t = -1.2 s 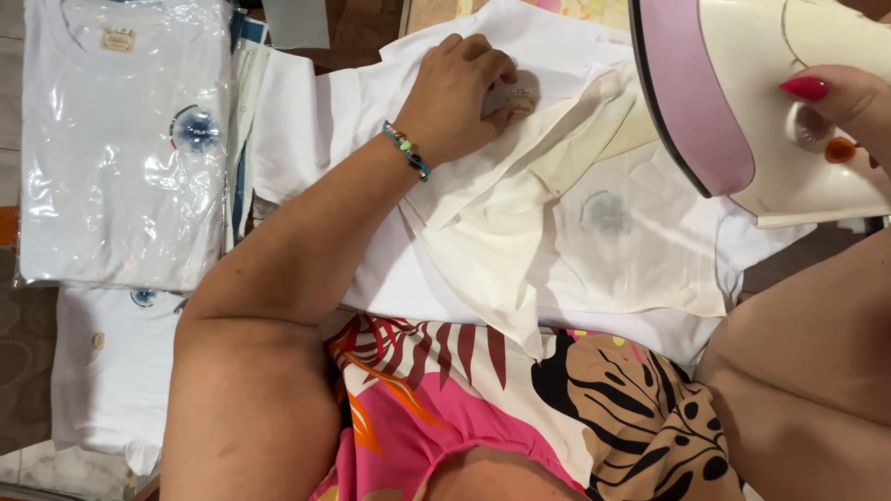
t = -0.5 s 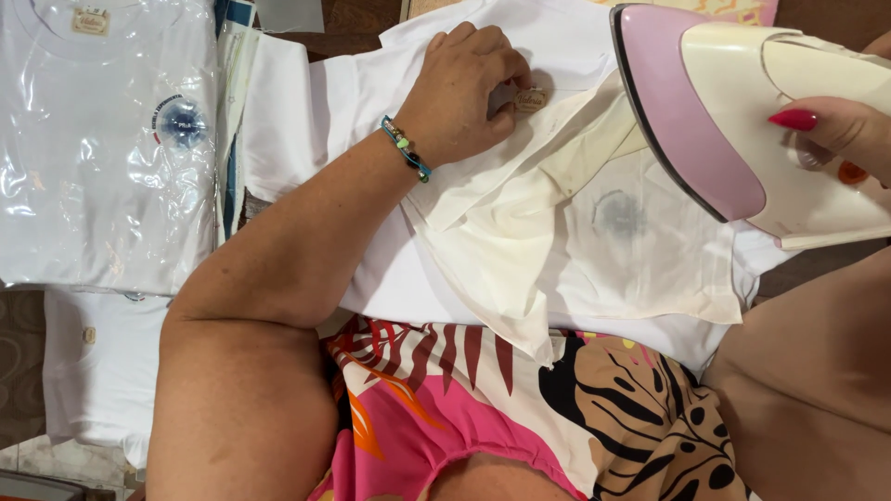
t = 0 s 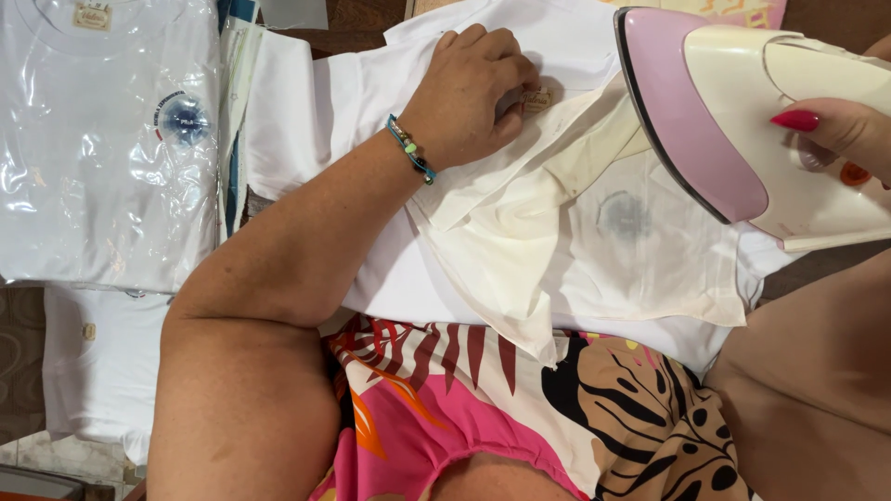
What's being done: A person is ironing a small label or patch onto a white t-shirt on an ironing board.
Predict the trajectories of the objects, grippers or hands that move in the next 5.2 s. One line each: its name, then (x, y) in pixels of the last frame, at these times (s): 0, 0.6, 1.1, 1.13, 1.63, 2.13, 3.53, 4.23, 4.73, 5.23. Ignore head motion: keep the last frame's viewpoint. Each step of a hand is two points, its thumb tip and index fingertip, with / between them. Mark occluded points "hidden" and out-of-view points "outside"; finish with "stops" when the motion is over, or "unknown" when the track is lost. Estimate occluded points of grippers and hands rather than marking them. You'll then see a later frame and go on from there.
pink and cream clothes iron: (748, 128) (750, 126) (739, 133) (738, 133) (735, 142) (728, 147) (649, 175) (628, 188) (634, 184) (636, 176)
thin cream pressing cloth: (574, 212) (581, 212) (565, 194) (565, 191) (575, 195) (577, 197) (574, 188) stops
left hand: (512, 107)/(525, 88) (501, 183)/(486, 138) (491, 46)/(490, 64) (494, 36)/(485, 59) (504, 64)/(500, 54) (542, 178)/(537, 91) (462, 5)/outside (478, 7)/outside (476, 5)/(454, 16) (473, 10)/outside
right hand: (787, 120)/(814, 118) (786, 116)/(842, 89) (764, 114)/(818, 157) (765, 112)/(814, 157) (763, 126)/(821, 133) (745, 126)/(797, 143) (610, 129)/(704, 162) (597, 131)/(674, 187) (597, 135)/(679, 177) (596, 131)/(696, 127)

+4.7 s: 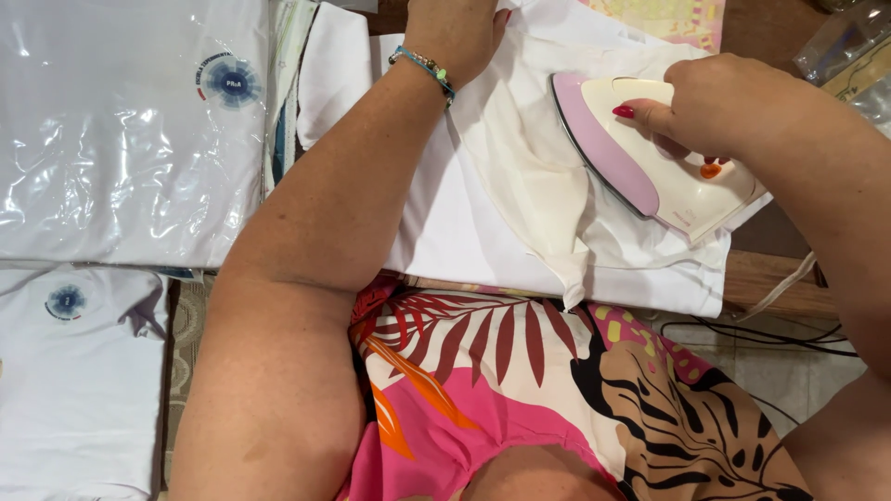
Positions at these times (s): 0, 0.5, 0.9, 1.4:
pink and cream clothes iron: (654, 149) (650, 145) (656, 140) (658, 129)
right hand: (624, 110)/(690, 140) (623, 107)/(692, 107) (625, 105)/(693, 111) (631, 110)/(698, 88)

